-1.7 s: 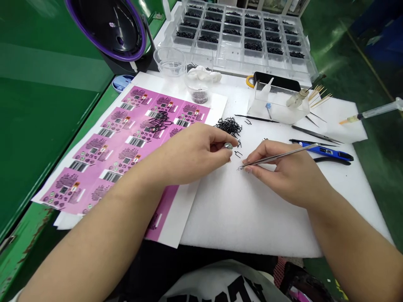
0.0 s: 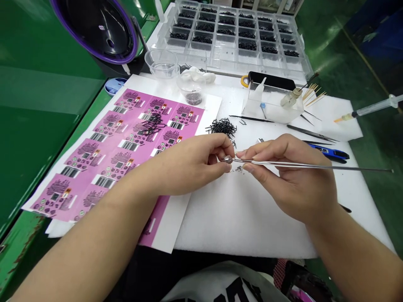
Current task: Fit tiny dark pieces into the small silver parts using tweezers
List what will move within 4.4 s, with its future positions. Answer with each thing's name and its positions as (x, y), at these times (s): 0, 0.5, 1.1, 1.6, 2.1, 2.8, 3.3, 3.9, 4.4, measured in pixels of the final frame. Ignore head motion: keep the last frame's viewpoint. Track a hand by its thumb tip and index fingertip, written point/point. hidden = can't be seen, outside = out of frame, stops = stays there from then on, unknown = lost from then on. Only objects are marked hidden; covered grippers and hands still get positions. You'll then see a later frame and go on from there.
long metal tweezers: (302, 166) (301, 167) (291, 171) (295, 183) (307, 160) (277, 164) (281, 160) (282, 159) (306, 161)
small silver cylindrical holder: (228, 159) (228, 160) (226, 160) (227, 161) (225, 161) (220, 155) (220, 156) (223, 156) (230, 168)
left hand: (232, 165)/(231, 162) (230, 166)/(231, 163) (229, 165)/(231, 165) (229, 161)/(234, 169) (223, 162)/(232, 169) (221, 161)/(228, 160) (219, 162)/(228, 161) (225, 163)/(230, 161) (232, 173)/(239, 180)
right hand: (246, 168)/(254, 164) (244, 168)/(252, 165) (241, 170)/(250, 168) (241, 174)/(247, 173) (255, 165)/(257, 163) (244, 172)/(240, 169) (248, 169)/(245, 167) (249, 167)/(247, 166) (252, 172)/(268, 167)

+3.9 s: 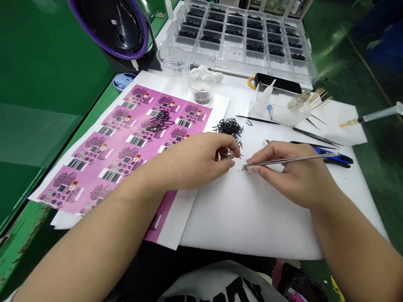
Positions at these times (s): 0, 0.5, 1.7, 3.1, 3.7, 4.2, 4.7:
long metal tweezers: (290, 160) (318, 162) (317, 175) (292, 149) (280, 176) (295, 145) (254, 150)
small silver cylindrical holder: (230, 155) (238, 167) (239, 166) (240, 158) (242, 154) (241, 150) (229, 130)
small silver metal cap: (267, 142) (267, 142) (267, 142) (272, 137) (247, 152) (278, 141) hidden
left hand: (233, 162)/(237, 160) (240, 172)/(246, 179) (240, 171)/(245, 183) (246, 165)/(253, 161) (248, 161)/(246, 170) (248, 156)/(254, 152) (237, 138)/(245, 134)
right hand: (256, 167)/(255, 166) (261, 171)/(280, 166) (259, 174)/(269, 172) (270, 144)/(270, 139) (253, 161)/(250, 154) (276, 144)/(278, 142) (243, 153)/(242, 156)

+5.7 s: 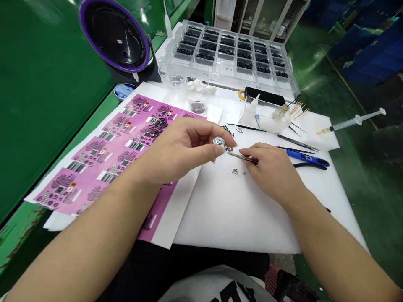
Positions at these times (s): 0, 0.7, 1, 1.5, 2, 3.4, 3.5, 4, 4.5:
long metal tweezers: (249, 159) (308, 173) (301, 174) (295, 174) (293, 174) (299, 139) (285, 139) (264, 150) (272, 147)
small silver cylindrical holder: (219, 143) (235, 160) (235, 161) (235, 160) (234, 160) (217, 156) (217, 156) stops
black U-shaped piece: (230, 150) (247, 152) (245, 153) (241, 155) (240, 156) (263, 135) (253, 141) hidden hidden
left hand: (224, 151)/(235, 148) (240, 169)/(244, 173) (241, 169)/(243, 175) (239, 171)/(239, 177) (238, 169)/(243, 174) (218, 160)/(226, 155) (221, 159)/(231, 153) (233, 154)/(237, 157) (132, 127)/(131, 136)
right hand: (248, 158)/(237, 155) (254, 158)/(250, 151) (252, 158)/(246, 152) (249, 160)/(243, 155) (248, 160)/(241, 154) (261, 139)/(263, 132) (256, 142)/(255, 137) (244, 152)/(235, 160) (262, 151)/(264, 166)

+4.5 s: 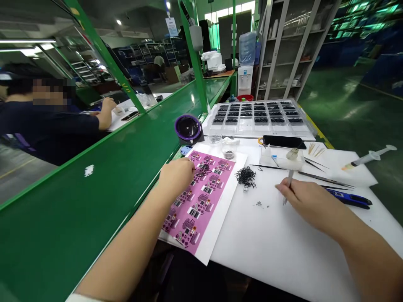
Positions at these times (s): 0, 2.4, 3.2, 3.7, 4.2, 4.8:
long metal tweezers: (290, 180) (290, 182) (309, 178) (284, 186) (284, 195) (290, 202)
right hand: (280, 184)/(287, 198) (286, 197)/(286, 199) (287, 188)/(284, 187) (265, 195)/(265, 194) (267, 200)/(263, 199) (268, 205)/(264, 203)

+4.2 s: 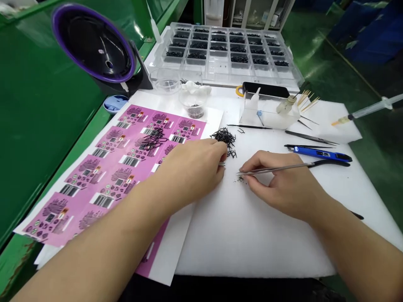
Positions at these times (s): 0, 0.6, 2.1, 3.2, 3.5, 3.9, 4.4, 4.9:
long metal tweezers: (276, 169) (287, 180) (321, 176) (273, 161) (271, 159) (267, 159) (269, 159) (295, 148)
small silver cylindrical holder: (222, 164) (221, 158) (239, 168) (223, 140) (225, 139) (227, 141) (229, 144) (230, 153)
left hand: (218, 165)/(219, 165) (218, 163)/(218, 159) (238, 171)/(243, 171) (219, 141)/(230, 144) (224, 140)/(232, 143) (222, 142)/(232, 145) (226, 146)/(235, 149) (233, 159)/(236, 156)
right hand: (251, 177)/(245, 177) (252, 184)/(249, 183) (258, 177)/(266, 175) (247, 167)/(243, 163) (243, 164)/(238, 160) (241, 164)/(236, 161) (239, 165)/(236, 162) (250, 158)/(252, 154)

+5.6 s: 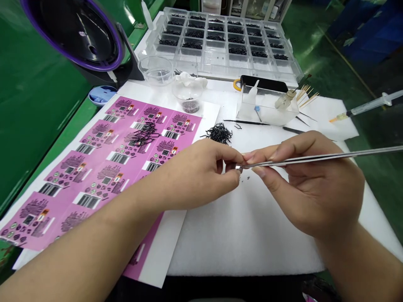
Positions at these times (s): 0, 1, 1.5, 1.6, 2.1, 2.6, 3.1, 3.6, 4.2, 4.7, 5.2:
long metal tweezers: (318, 158) (326, 170) (330, 155) (315, 147) (283, 158) (283, 159) (298, 155) (324, 177) (320, 180) (319, 180) (321, 193)
small silver cylindrical holder: (238, 169) (237, 169) (234, 164) (229, 157) (231, 155) (231, 156) (232, 159) (237, 173) stops
left hand: (238, 171)/(247, 181) (240, 170)/(248, 181) (234, 165)/(245, 171) (229, 159)/(240, 162) (231, 156)/(241, 159) (232, 158)/(242, 161) (235, 160)/(242, 163) (240, 181)/(250, 184) (239, 182)/(244, 191) (240, 181)/(245, 187) (237, 176)/(240, 189)
right hand: (257, 172)/(270, 164) (255, 176)/(268, 171) (265, 169)/(280, 163) (261, 171)/(267, 166) (251, 175)/(252, 175) (253, 175)/(251, 175) (257, 172)/(255, 170) (265, 182)/(277, 177) (260, 183)/(265, 180) (258, 183)/(264, 179) (258, 186)/(264, 184)

